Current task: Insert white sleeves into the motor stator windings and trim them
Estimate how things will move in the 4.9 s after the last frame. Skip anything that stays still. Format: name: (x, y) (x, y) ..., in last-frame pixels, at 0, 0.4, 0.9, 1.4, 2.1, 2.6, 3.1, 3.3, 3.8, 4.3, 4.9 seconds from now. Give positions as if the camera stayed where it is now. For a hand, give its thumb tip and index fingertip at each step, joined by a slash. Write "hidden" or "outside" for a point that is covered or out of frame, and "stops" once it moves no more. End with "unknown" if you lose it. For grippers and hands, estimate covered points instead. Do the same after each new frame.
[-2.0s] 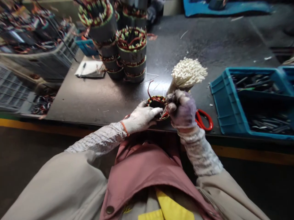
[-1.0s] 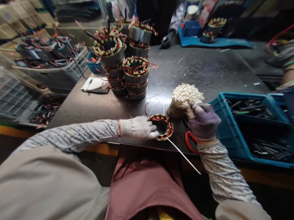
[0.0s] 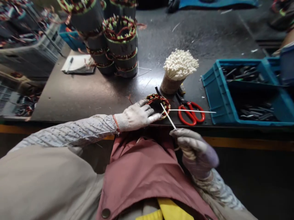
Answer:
copper-wound motor stator: (158, 107) (156, 107) (156, 107) (156, 106) (155, 105) (157, 106) (156, 107) (155, 104) (151, 107) (151, 104) (152, 104)
white sleeve: (192, 111) (192, 111) (192, 111) (192, 111) (192, 111) (192, 111) (192, 111) (189, 103) (177, 100) (172, 85) (172, 85)
white sleeve: (169, 117) (163, 133) (162, 119) (161, 124) (160, 124) (164, 126) (170, 124) (168, 122) (170, 128) (182, 106) (184, 105)
white sleeve: hidden hidden hidden hidden hidden hidden hidden hidden (195, 72) (175, 100) (154, 128)
left hand: (151, 117)/(160, 116) (150, 117)/(159, 110) (155, 116)/(160, 105) (158, 118)/(163, 119) (158, 119)/(163, 119) (156, 119)/(164, 115) (146, 113)/(150, 111) (142, 110)/(152, 110) (143, 115)/(147, 114) (148, 117)/(151, 110) (150, 116)/(152, 111)
right hand: (179, 141)/(178, 142) (173, 158)/(170, 155) (158, 130)/(157, 127) (159, 124)/(159, 126) (159, 122)/(159, 124) (166, 136)/(166, 140) (166, 119)/(165, 109) (163, 114)/(160, 107) (197, 66)/(196, 66) unknown

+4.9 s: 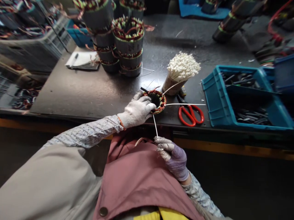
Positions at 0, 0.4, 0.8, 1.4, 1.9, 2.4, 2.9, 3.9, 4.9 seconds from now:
copper-wound motor stator: (154, 102) (154, 102) (152, 101) (152, 101) (152, 100) (151, 100) (153, 101) (156, 104) (145, 107)
red-handled scissors: (188, 112) (188, 112) (188, 112) (188, 112) (188, 112) (188, 112) (188, 112) (186, 112) (166, 131)
white sleeve: (156, 126) (152, 119) (151, 118) (154, 116) (154, 112) (154, 113) (156, 122) stops
left hand: (152, 114)/(154, 109) (151, 111)/(155, 98) (151, 110)/(155, 102) (151, 110)/(155, 102) (150, 110)/(155, 103) (150, 110)/(155, 103) (152, 110)/(156, 101) (151, 120)/(156, 111) (145, 120)/(146, 112)
right hand: (159, 149)/(160, 148) (152, 126)/(153, 125) (154, 121)/(154, 121) (153, 113)/(153, 115) (152, 112)/(153, 116) (151, 112)/(154, 117) (155, 126)/(158, 129) (189, 116)/(190, 108) (166, 131)/(163, 120)

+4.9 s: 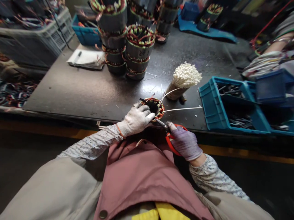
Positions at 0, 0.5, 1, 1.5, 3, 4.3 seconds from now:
copper-wound motor stator: (152, 110) (153, 109) (152, 107) (153, 107) (151, 12) (140, 4)
red-handled scissors: (171, 133) (174, 131) (174, 123) (175, 124) (196, 122) (199, 119)
stack of stators: (138, 53) (138, 53) (138, 53) (138, 53) (138, 53) (136, 42)
left hand: (152, 122)/(153, 115) (151, 122)/(153, 115) (146, 119)/(150, 114) (145, 118)/(150, 114) (152, 35)/(156, 4) (145, 68)/(146, 68)
right hand: (170, 133)/(168, 123) (172, 129)/(171, 120) (169, 120)/(169, 111) (169, 120)/(167, 112) (195, 120)/(197, 116) (152, 18)/outside

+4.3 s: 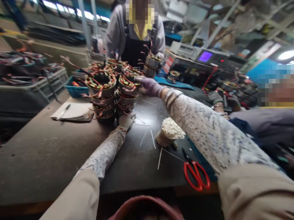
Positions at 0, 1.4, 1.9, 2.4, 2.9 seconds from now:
cup of white sleeves: (170, 132) (191, 134) stops
bunch of white sleeve offcuts: (154, 145) (154, 145) (151, 149) (150, 154) (150, 153)
left hand: (135, 117)/(135, 116) (178, 144)/(179, 131) (152, 137)/(153, 128) (148, 149)/(151, 139) (144, 155)/(145, 141)
right hand: (138, 89)/(133, 79) (194, 169)/(191, 159) (166, 167)/(170, 154) (164, 160)/(168, 151) (154, 150)/(159, 142)

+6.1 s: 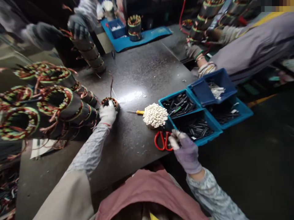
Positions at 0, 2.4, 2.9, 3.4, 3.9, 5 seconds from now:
copper-wound motor stator: (110, 106) hidden (126, 158) (126, 156) (128, 155) (126, 157)
white sleeve: hidden (127, 178) (142, 205) (140, 174) (145, 172) (136, 163)
right hand: (170, 138)/(170, 132) (136, 212)/(132, 209) (138, 212)/(137, 205) (148, 187)/(147, 183) (155, 199)/(150, 200) (135, 175)/(135, 175)

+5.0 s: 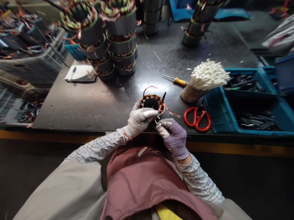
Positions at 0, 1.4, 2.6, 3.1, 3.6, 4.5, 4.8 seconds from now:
copper-wound motor stator: (152, 107) (153, 107) (158, 102) (156, 111) (161, 111) stops
white sleeve: (157, 122) (161, 124) (173, 124) (185, 127) (194, 120) (197, 115) (197, 115)
white sleeve: hidden hidden hidden (220, 76) (168, 126) (165, 126) (165, 126)
left hand: (155, 116)/(158, 114) (153, 119)/(157, 105) (146, 109)/(150, 111) (146, 115)/(153, 117) (156, 121)/(159, 119) (161, 119)/(163, 108) (164, 121)/(168, 120)
right hand: (158, 125)/(158, 125) (162, 128)/(163, 130) (221, 85)/(230, 79) (222, 72)/(226, 71) (175, 145)/(176, 145) (166, 130)/(166, 129) (164, 127)/(164, 128)

